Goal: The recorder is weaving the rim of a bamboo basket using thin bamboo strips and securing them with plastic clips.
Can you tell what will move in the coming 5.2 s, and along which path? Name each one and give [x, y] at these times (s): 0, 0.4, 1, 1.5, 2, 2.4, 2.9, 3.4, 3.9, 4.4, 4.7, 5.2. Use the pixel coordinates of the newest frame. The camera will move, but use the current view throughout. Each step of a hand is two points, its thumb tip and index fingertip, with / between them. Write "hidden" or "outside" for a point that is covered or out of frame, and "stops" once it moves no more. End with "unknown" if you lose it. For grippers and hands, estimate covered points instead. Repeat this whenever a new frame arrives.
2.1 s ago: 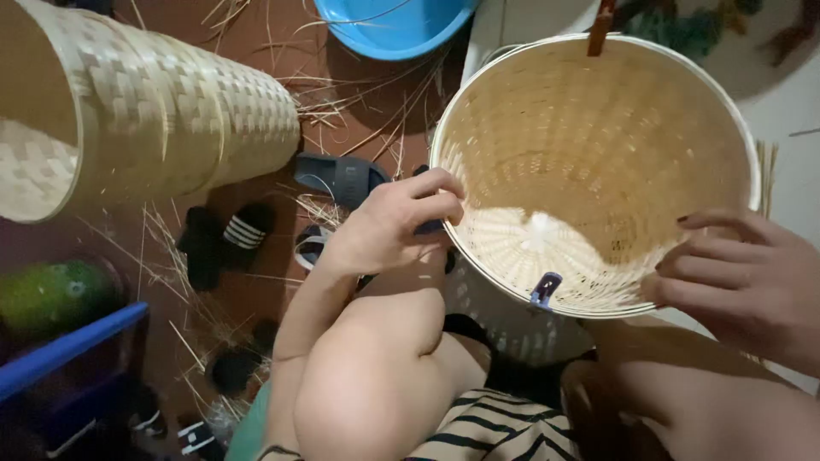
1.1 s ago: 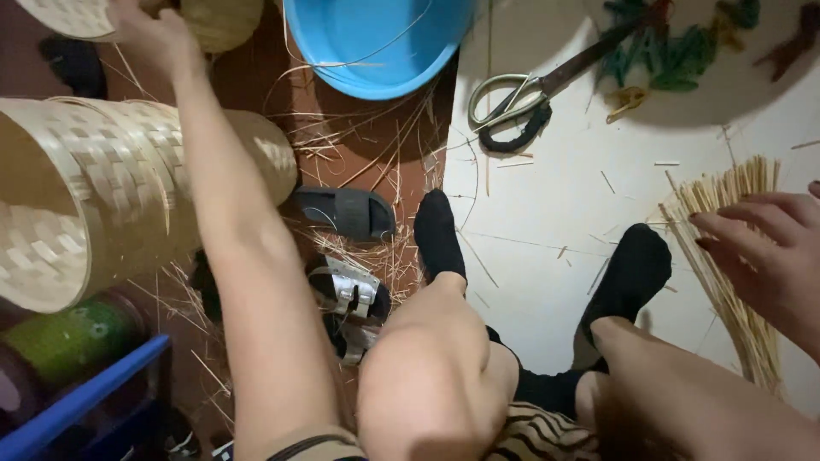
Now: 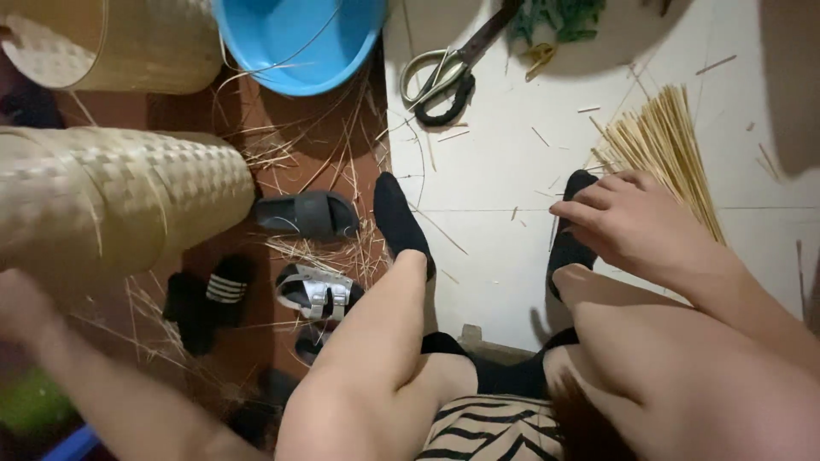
woven bamboo basket: [38, 202] [100, 175] [524, 166] [503, 236] [490, 230] [498, 232] [491, 230] [504, 227] stops
thin bamboo strip: hidden hidden hidden hidden hidden hidden hidden hidden [397, 87] [408, 156] [418, 152] [391, 120]
bundle of bamboo strips: [666, 154] [666, 154] [666, 154] [666, 154] [718, 203] [707, 209] [685, 232] stops
left hand: [113, 291]/[83, 263] [477, 394]/[424, 299] [476, 316]/[492, 276] [434, 188]/[448, 153] [428, 197]/[439, 166] [427, 196]/[435, 163] [422, 194]/[433, 161] [439, 168]/[440, 123] [175, 143]/[198, 107] [75, 184]/[71, 164] [73, 188]/[72, 173] [85, 207]/[74, 193]
right hand: [578, 237]/[554, 208] [579, 199]/[564, 173] [629, 188]/[632, 121] [713, 178]/[735, 154] [730, 212]/[737, 203] [719, 247]/[729, 224] [691, 138]/[692, 127] unknown

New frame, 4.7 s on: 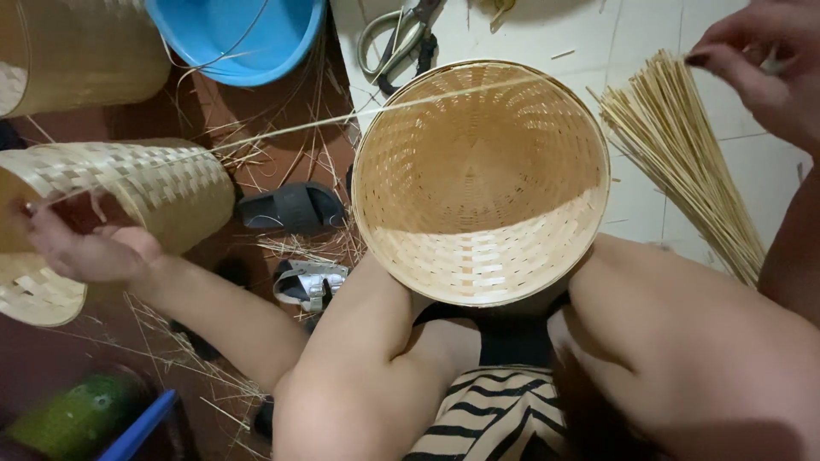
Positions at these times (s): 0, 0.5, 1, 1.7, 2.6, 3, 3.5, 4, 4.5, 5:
woven bamboo basket: [480, 183] [480, 183] [480, 183] [483, 166] [479, 185] [477, 188] [476, 187] [473, 187] [455, 182] [455, 182]
thin bamboo strip: [365, 113] [329, 83] [455, 122] [549, 49] [419, 62] [424, 114] [404, 82] [401, 63] [208, 90] [434, 72]
left hand: [35, 213]/[33, 199] [52, 230]/[39, 218] [375, 118]/[353, 76] [315, 156]/[306, 108] [381, 123]/[381, 85] [377, 135]/[388, 94] [380, 134]/[376, 99] [382, 137]/[375, 106] [244, 172]/[256, 142] [378, 137]/[356, 79]
right hand: [700, 55]/[703, 54] [736, 34]/[726, 26] [581, 142]/[553, 122] [588, 122]/[598, 75] [502, 79]/[495, 62] [491, 77]/[492, 76] [485, 69]/[488, 68] [511, 64]/[503, 58] [156, 176]/[143, 158] [506, 41]/[474, 52]

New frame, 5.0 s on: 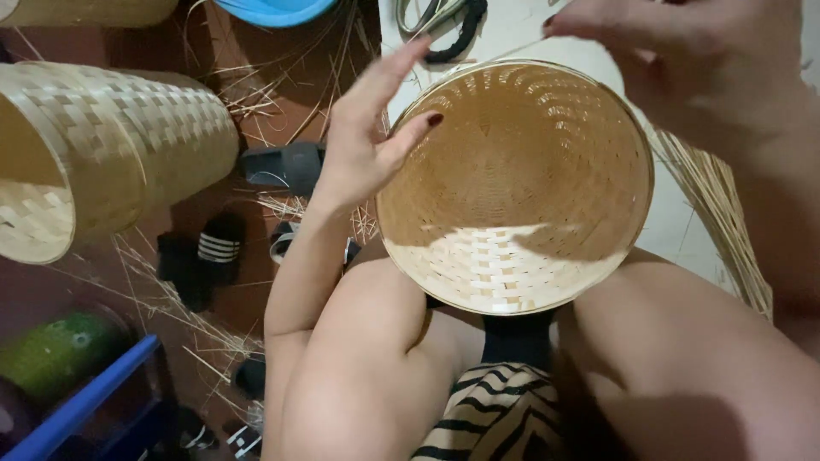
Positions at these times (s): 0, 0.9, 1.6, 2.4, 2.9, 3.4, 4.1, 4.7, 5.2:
woven bamboo basket: [515, 187] [515, 186] [514, 186] [512, 186] [493, 167] [485, 174] [487, 171] [490, 171] [483, 175]
thin bamboo strip: [510, 53] [509, 54] [507, 54] [488, 58] [454, 47] [436, 66] [416, 73] [424, 82] [402, 89]
left hand: [432, 117]/[423, 46] [415, 119]/[436, 74] [416, 118]/[434, 75] [432, 94]/[454, 65] [392, 92]/[404, 74] [378, 108]/[392, 90] [379, 122]/[381, 98] [381, 134]/[390, 108] [368, 124]/[375, 96]
right hand: [601, 32]/[564, 38] [609, 29]/[579, 29] [619, 23]/[572, 30] [580, 34]/[539, 34] [540, 56]/[516, 49] [523, 64]/[485, 65] [504, 61]/[462, 67] [495, 58]/[462, 67] [458, 74]/[431, 77]

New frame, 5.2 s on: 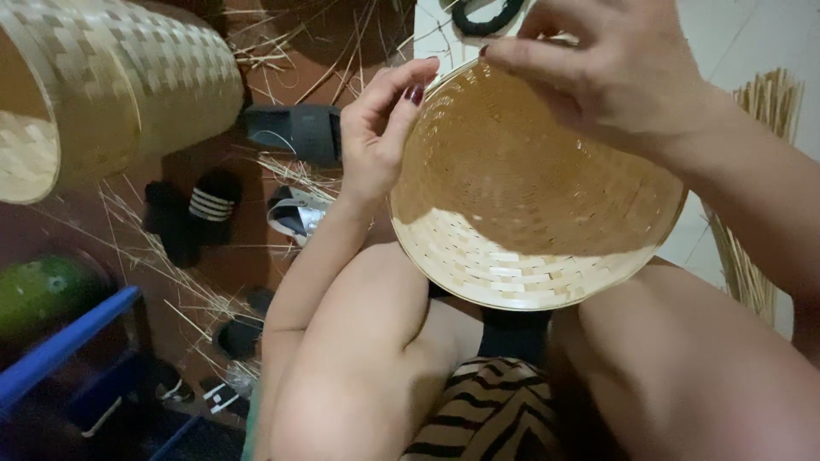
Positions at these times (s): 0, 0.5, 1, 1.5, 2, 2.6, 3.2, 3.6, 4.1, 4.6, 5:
thin bamboo strip: [461, 65] [478, 57] [468, 60] [461, 70] [464, 73] [485, 72] [486, 72] [482, 77] [490, 86] [480, 87] [481, 92]
left hand: [414, 98]/[427, 67] [414, 95]/[441, 84] [427, 90]/[436, 91] [429, 93]/[432, 94] [425, 94]/[426, 96] [446, 116]/[456, 83] [438, 115]/[458, 84] [445, 110]/[460, 80] [436, 122]/[463, 93] [430, 124]/[462, 92] [431, 130]/[465, 100]

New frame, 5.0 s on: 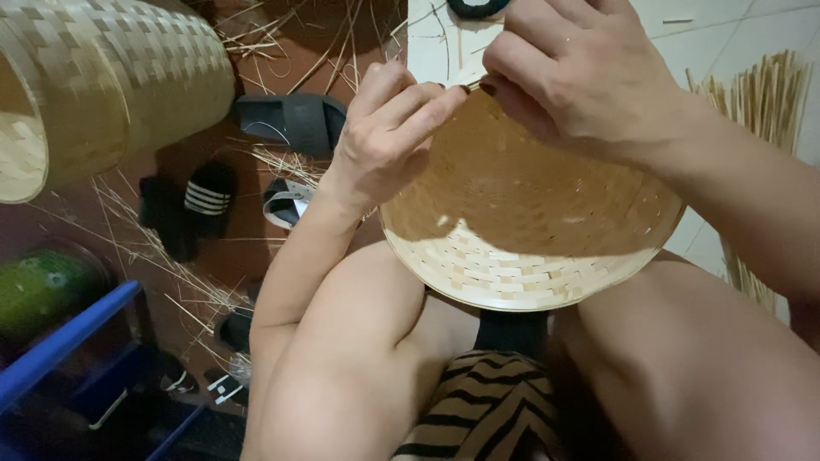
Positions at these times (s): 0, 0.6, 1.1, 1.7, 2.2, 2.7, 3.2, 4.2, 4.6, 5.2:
woven bamboo basket: [532, 186] [529, 188] [535, 179] [534, 185] [533, 183] [536, 184] [537, 185] [522, 150] [524, 152] [525, 166]
thin bamboo strip: [475, 81] [471, 81] [500, 52] [499, 69] [500, 57] [509, 60] [522, 52] [485, 5] [500, 9] [522, 26]
left hand: [424, 121]/[459, 90] [433, 114]/[450, 91] [424, 102]/[445, 75] [426, 113]/[441, 85] [440, 87]/[451, 58] [469, 67]/[475, 63] [469, 75]/[494, 41] [383, 103]/[419, 34] [391, 89]/[446, 33] [401, 77]/[465, 31]
right hand: [505, 83]/[518, 70] [503, 86]/[513, 68] [573, 48]/[563, 32] [581, 67]/[560, 67] [605, 67]/[565, 69] [575, 67]/[560, 73] [579, 58]/[550, 61] [653, 5]/[629, 1] [687, 7]/[666, 2] [605, 55]/[588, 52]

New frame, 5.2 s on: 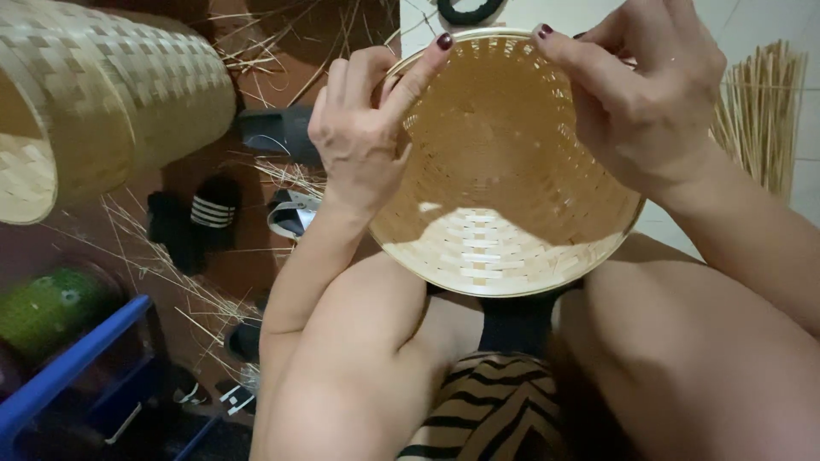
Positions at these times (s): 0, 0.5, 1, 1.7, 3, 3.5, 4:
woven bamboo basket: [507, 164] [525, 150] [492, 166] [500, 168] [507, 153] [508, 157] [513, 159]
thin bamboo strip: [493, 32] [451, 20] [453, 62] [456, 50] [469, 20] [483, 33] [488, 38]
left hand: [386, 87]/[439, 40] [400, 86]/[401, 23] [414, 71]/[419, 62] [418, 61]/[420, 56] [400, 70]/[443, 22] [403, 80]/[461, 44] [405, 79]/[466, 45]
right hand: [575, 53]/[557, 52] [567, 32]/[518, 24] [544, 66]/[497, 61] [547, 63]/[505, 50] [555, 47]/[528, 53] [556, 39]/[532, 49] [542, 62]/[550, 51]

